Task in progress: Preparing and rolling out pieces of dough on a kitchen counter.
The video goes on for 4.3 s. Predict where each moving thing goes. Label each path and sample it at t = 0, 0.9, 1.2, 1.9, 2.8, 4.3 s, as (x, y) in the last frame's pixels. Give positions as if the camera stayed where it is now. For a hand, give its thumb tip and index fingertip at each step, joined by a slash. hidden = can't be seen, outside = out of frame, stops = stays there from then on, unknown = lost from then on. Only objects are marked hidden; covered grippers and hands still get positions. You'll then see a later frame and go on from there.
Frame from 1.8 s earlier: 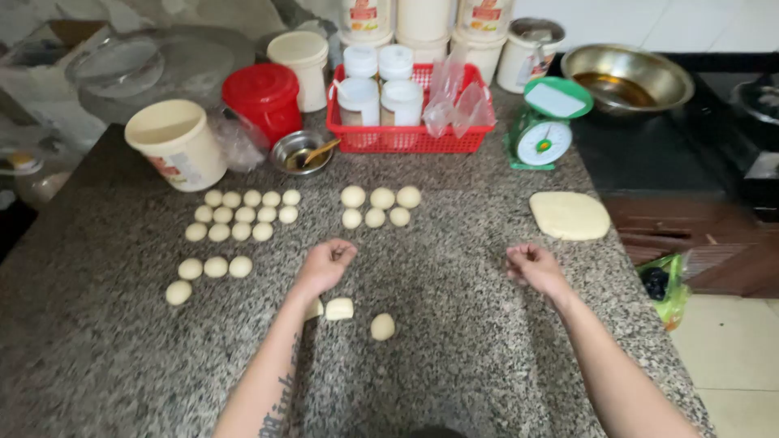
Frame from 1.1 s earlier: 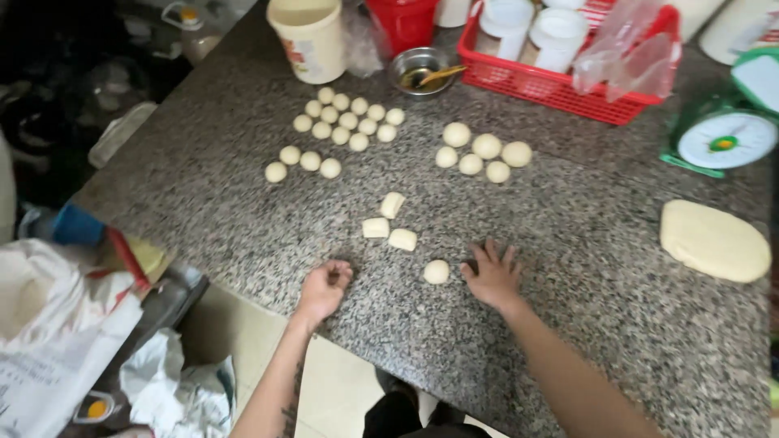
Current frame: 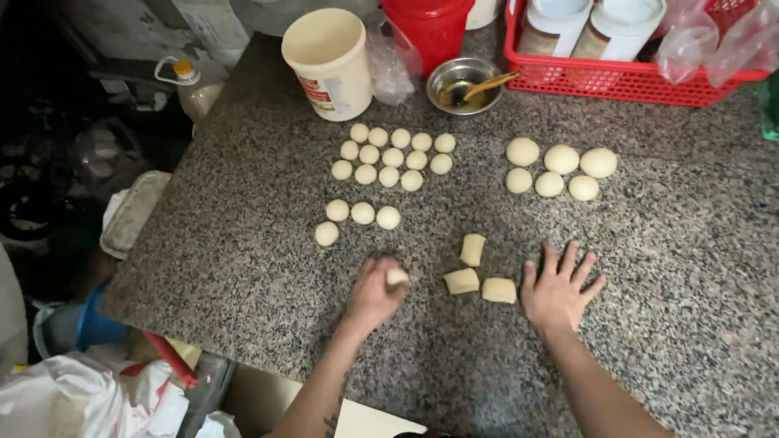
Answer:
round dough ball: (397, 279) hidden hidden hidden hidden (348, 293)
left hand: (408, 289)/(397, 269) (404, 294)/(394, 297) (410, 276)/(405, 296) (388, 251)/(375, 268) (391, 279)/(382, 293) (360, 280)/(354, 280)

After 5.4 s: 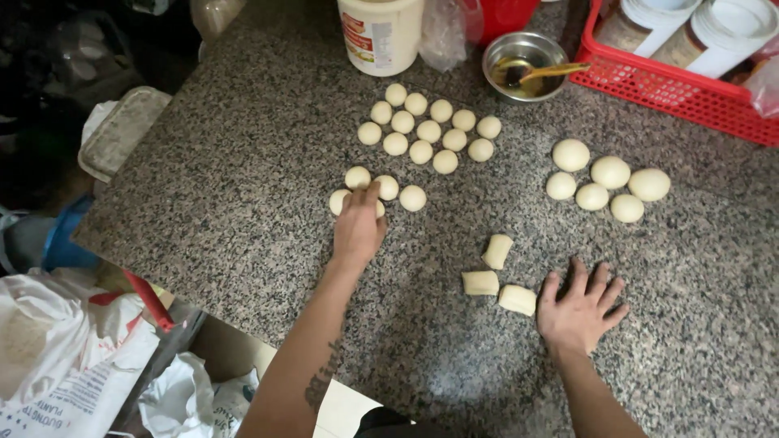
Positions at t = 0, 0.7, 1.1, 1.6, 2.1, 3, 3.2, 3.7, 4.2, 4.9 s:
small dough piece: (481, 283) (476, 282) (410, 281) hidden hidden hidden (383, 279) (368, 253) (366, 258) (365, 265)
left hand: (378, 220)/(374, 182) (487, 288)/(486, 268) (406, 269)/(411, 254) (420, 257)/(403, 263) (404, 250)/(396, 261) (416, 253)/(407, 270) (403, 272)/(390, 276) (380, 238)/(376, 248) (400, 246)/(394, 260) (376, 255)/(368, 261)

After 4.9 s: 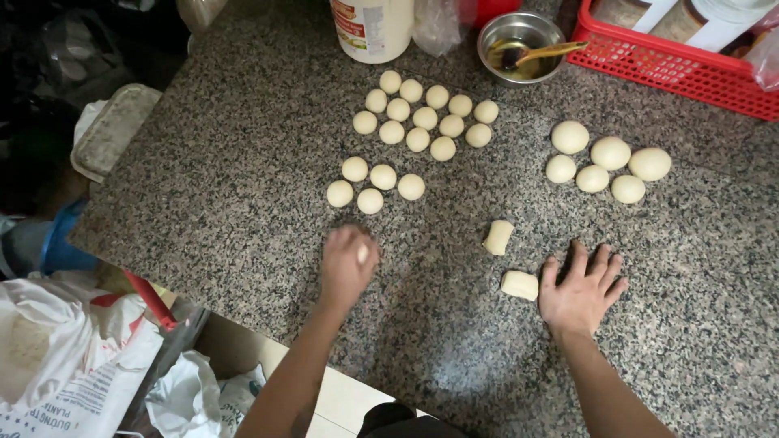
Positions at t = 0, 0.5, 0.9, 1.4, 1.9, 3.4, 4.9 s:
small dough piece: (363, 253) (363, 254) (364, 254) (373, 252) hidden (400, 213) (400, 213)
small dough piece: (498, 237) (498, 237) (498, 237) (498, 237) (498, 237) (498, 237) (415, 288)
left hand: (374, 242)/(366, 248) (377, 229)/(370, 242) (379, 240)/(367, 252) (393, 239)/(380, 247) (413, 272)/(399, 275) (462, 220)/(458, 201) (410, 290)/(394, 283)

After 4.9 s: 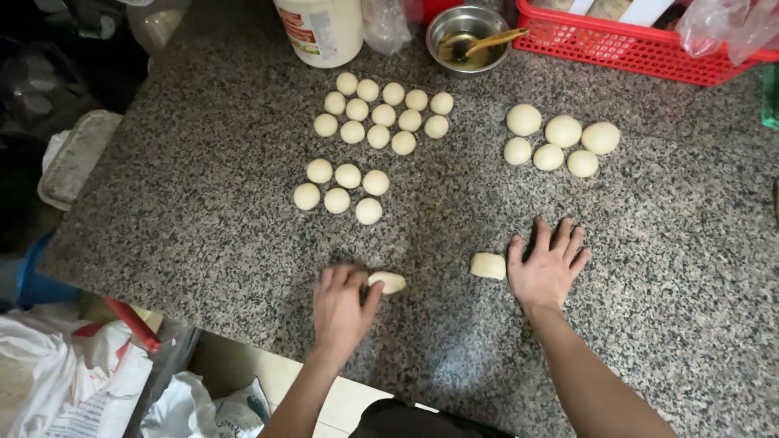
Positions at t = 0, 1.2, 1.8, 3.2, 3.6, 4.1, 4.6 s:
small dough piece: (386, 282) hidden (332, 264) hidden hidden hidden hidden
left hand: (381, 285)/(366, 280) (393, 287)/(384, 296) (342, 245)/(336, 258) (324, 240)/(317, 266) (324, 239)/(322, 253) (345, 263)/(337, 287) (356, 282)/(344, 289)

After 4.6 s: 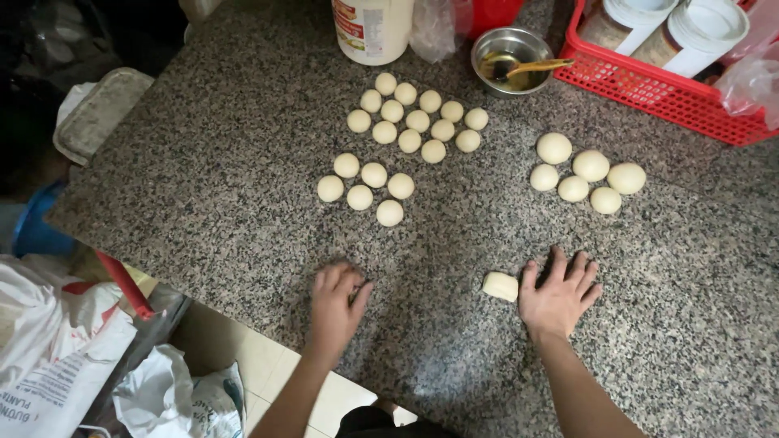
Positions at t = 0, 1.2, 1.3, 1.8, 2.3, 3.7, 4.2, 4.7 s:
small dough piece: hidden hidden hidden (345, 292) (342, 284) hidden hidden (341, 315)
left hand: (374, 282)/(361, 288) (366, 254)/(361, 261) (382, 283)/(370, 286) (363, 286)/(355, 292) (361, 273)/(346, 279) (367, 269)/(359, 274) (382, 291)/(365, 288) (355, 317)/(348, 296)

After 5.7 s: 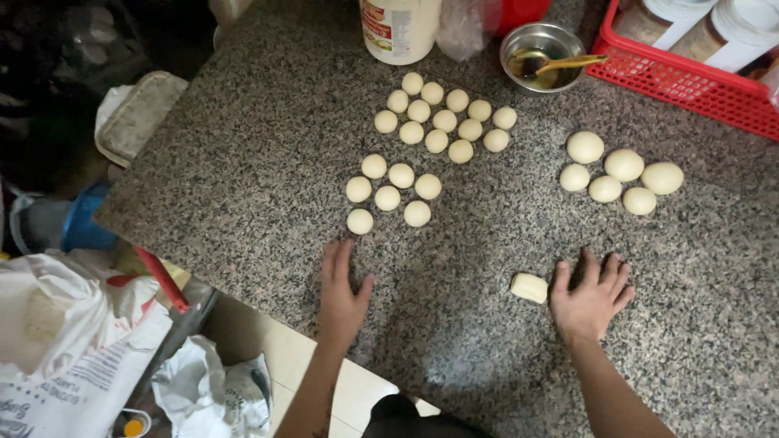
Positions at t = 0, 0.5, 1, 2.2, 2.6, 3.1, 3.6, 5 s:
small dough piece: (529, 287) (520, 284) (526, 310) hidden hidden hidden hidden (454, 297)
left hand: (372, 271)/(348, 236) (397, 304)/(378, 270) (465, 321)/(461, 298) (518, 265)/(507, 280) (517, 267)/(515, 270) (530, 300)/(514, 305) (507, 303)/(497, 305) (463, 284)/(455, 288)
right hand: (561, 262)/(587, 251) (511, 293)/(518, 270) (523, 300)/(528, 289) (595, 296)/(604, 265) (594, 301)/(613, 266) (595, 297)/(605, 268) stops

